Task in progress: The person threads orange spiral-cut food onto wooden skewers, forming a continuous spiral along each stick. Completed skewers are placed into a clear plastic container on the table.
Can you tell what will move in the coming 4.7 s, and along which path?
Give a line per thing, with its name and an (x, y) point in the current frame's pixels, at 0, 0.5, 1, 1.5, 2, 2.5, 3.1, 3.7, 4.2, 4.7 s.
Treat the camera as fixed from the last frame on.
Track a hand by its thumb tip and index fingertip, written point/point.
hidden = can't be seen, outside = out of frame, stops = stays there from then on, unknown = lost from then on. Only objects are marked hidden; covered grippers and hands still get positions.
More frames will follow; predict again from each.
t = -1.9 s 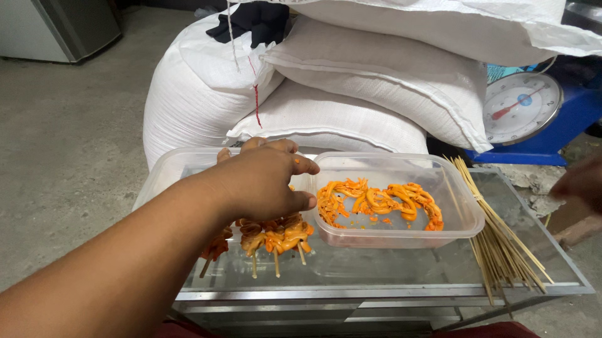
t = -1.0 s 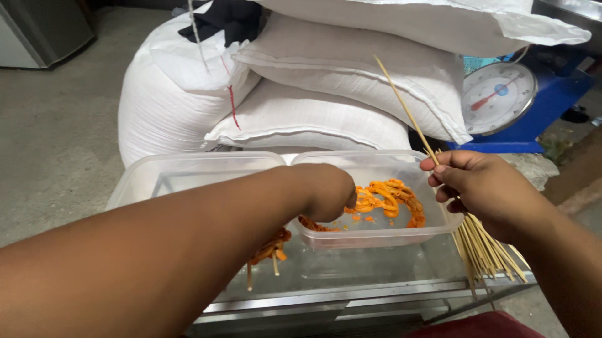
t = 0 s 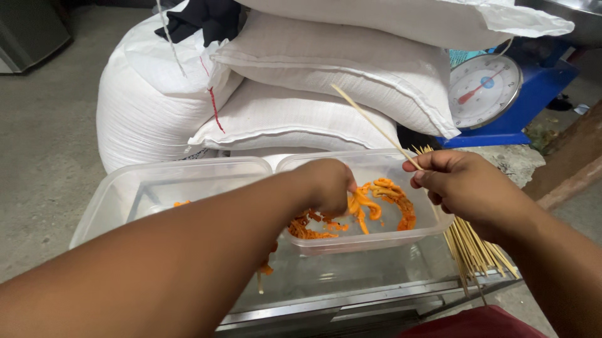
wooden skewer: (400, 150) (377, 139) (376, 125) (425, 132) (384, 152) (397, 151) (401, 143) (403, 141) (403, 143) (408, 141)
long orange food strip: (357, 200) (362, 169) (357, 175) (294, 141) (306, 167) (292, 164) (281, 175) (293, 131) (297, 133) (301, 134)
short curved orange food piece: hidden hidden hidden (408, 185) (396, 204) (381, 226) stops
left hand: (342, 217)/(352, 193) (355, 186)/(358, 165) (354, 172)/(353, 161) (294, 139)/(301, 122) (314, 132)/(319, 147) (303, 127)/(307, 140) (298, 129)/(295, 118) (294, 130)/(295, 124) (303, 133)/(302, 128) (299, 128)/(294, 125)
right hand: (415, 174)/(406, 174) (381, 162)/(387, 180) (374, 169)/(383, 177) (413, 167)/(418, 173) (391, 169)/(387, 175) (404, 162)/(397, 151) (414, 148)/(404, 140) (410, 147)/(398, 141) (389, 150)/(386, 140) (400, 142)/(387, 140)

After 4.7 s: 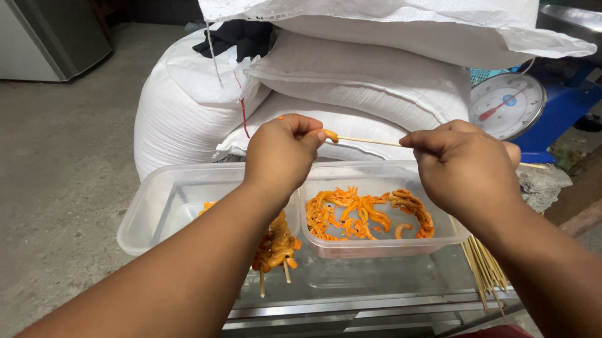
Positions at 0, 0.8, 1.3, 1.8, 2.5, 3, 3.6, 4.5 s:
wooden skewer: (428, 148) (401, 152) (382, 152) (398, 142) (425, 132) (425, 136) (432, 145) (404, 156)
long orange food strip: (329, 136) (317, 152) (320, 154) (327, 133) (322, 120) (322, 133) (320, 143) (319, 133)
left hand: (323, 133)/(319, 130) (324, 103)/(326, 106) (324, 101)/(331, 105) (320, 132)/(324, 129) (307, 122)/(310, 116) (317, 135)/(313, 121) (309, 144)/(314, 122) (311, 116)/(306, 99)
right hand: (421, 149)/(407, 147) (395, 156)/(388, 147) (378, 158)/(371, 148) (390, 144)/(389, 138) (404, 136)/(399, 133) (403, 140)/(398, 134) (409, 148)/(407, 144) (393, 157)/(388, 154)

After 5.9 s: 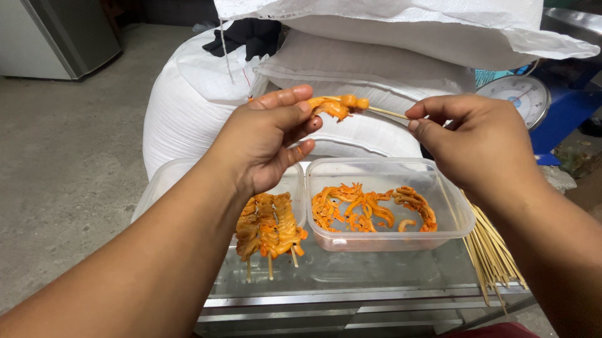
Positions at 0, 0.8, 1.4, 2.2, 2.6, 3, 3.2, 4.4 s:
wooden skewer: (419, 122) (438, 127) (414, 134) (403, 146) (388, 145) (388, 149) (402, 154) (438, 157)
long orange food strip: (337, 106) (343, 111) (343, 114) (341, 116) (349, 123) (361, 133) (374, 137) (412, 136)
left hand: (305, 105)/(309, 92) (328, 112)/(325, 78) (319, 99)/(314, 64) (324, 108)/(308, 62) (333, 116)/(294, 65) (349, 125)/(300, 83) (355, 134)/(324, 104) (337, 216)/(336, 215)
right hand: (415, 124)/(413, 119) (414, 125)/(414, 120) (409, 136)/(405, 132) (394, 146)/(391, 143) (382, 149)/(379, 148) (382, 151)/(380, 151) (394, 157)/(393, 155) (434, 158)/(430, 156)

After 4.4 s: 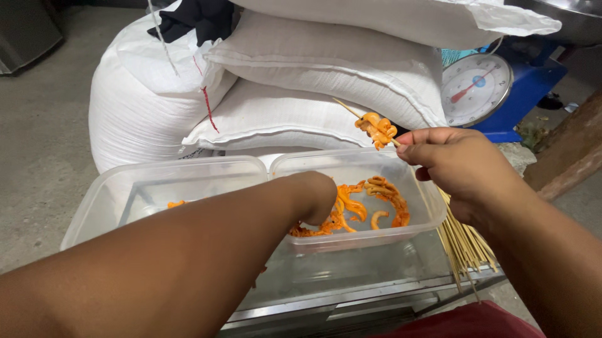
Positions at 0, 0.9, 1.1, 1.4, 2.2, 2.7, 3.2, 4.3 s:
wooden skewer: (404, 148) (422, 143) (426, 141) (429, 140) (399, 144) (384, 155) (392, 145) (401, 138)
long orange food strip: (377, 129) (365, 140) (362, 141) (355, 141) (357, 140) (346, 136) (351, 135) (347, 126)
orange food strip: hidden (306, 136) (306, 135) (307, 137) (309, 130) (303, 119) (307, 127) (318, 121)
left hand: (309, 215)/(309, 213) (311, 143)/(306, 135) (310, 141)/(306, 136) (312, 143)/(307, 136) (300, 130)/(304, 130) (310, 119)/(312, 119) (296, 134)/(297, 126) (303, 125)/(269, 97)
right hand: (400, 150)/(396, 148) (402, 147)/(401, 143) (401, 144)/(398, 137) (393, 142)/(392, 133) (388, 147)/(387, 144) (375, 154)/(370, 153) (386, 148)/(381, 145) (379, 137)/(380, 128)

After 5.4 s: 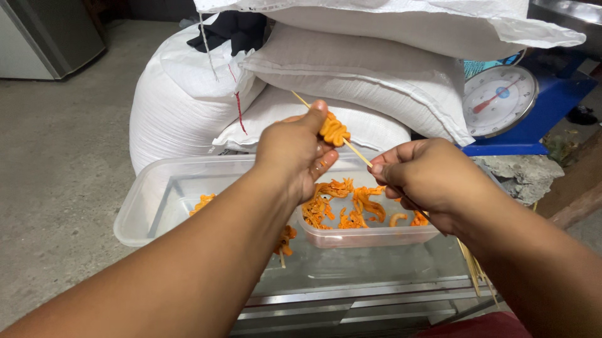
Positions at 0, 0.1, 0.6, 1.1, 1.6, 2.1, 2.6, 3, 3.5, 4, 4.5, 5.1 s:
wooden skewer: (369, 164) (366, 161) (352, 154) (341, 142) (340, 137) (333, 133) (332, 131) (328, 134) (327, 134) (325, 134) (328, 134) (328, 138)
long orange food strip: (336, 133) (345, 140) (333, 136) (340, 142) (348, 147) (345, 144) (344, 144) (346, 149) (345, 148) (348, 151) stops
orange food strip: (326, 122) (336, 129) (323, 126) (330, 132) (339, 135) (326, 126) (326, 125) (322, 129) (321, 128) (320, 130) (324, 130) (316, 130)
left hand: (321, 102)/(328, 121) (330, 109)/(336, 130) (316, 108)/(319, 125) (326, 111)/(330, 131) (336, 114)/(342, 137) (345, 128)/(341, 132) (355, 139)/(347, 137) (341, 135)/(320, 129) (323, 125)/(288, 113) (343, 142)/(280, 114) (323, 125)/(262, 104) (337, 131)/(264, 110)

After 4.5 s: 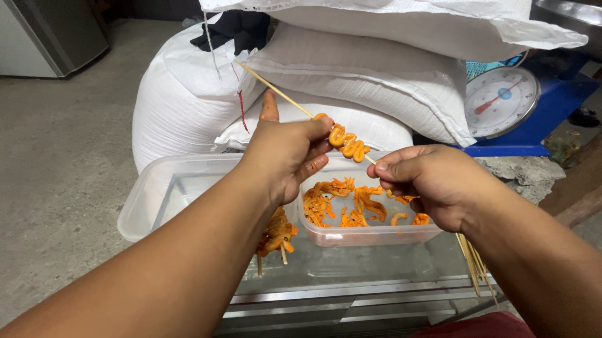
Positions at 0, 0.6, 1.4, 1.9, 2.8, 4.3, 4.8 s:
wooden skewer: (331, 131) (331, 135) (329, 134) (334, 139) (392, 154) (391, 150) (400, 131)
long orange food strip: (352, 147) (353, 148) (350, 145) (355, 153) (398, 162) (396, 160) (411, 143)
orange food strip: (327, 127) (319, 127) (322, 127) (324, 132) (381, 140) (380, 137) (386, 122)
short curved orange food piece: (397, 217) (397, 217) (397, 217) (397, 217) (397, 217) hidden (329, 130)
left hand: (326, 122)/(266, 100) (341, 128)/(267, 107) (356, 148)/(281, 123) (347, 143)/(281, 127) (355, 217)/(359, 220) (370, 180)/(364, 182) (322, 124)/(330, 114)
right hand: (381, 171)/(376, 173) (377, 167)/(374, 170) (377, 172)/(372, 174) (371, 171)/(371, 173) (416, 183)/(411, 181) (412, 180)/(406, 177) (436, 158)/(433, 151)

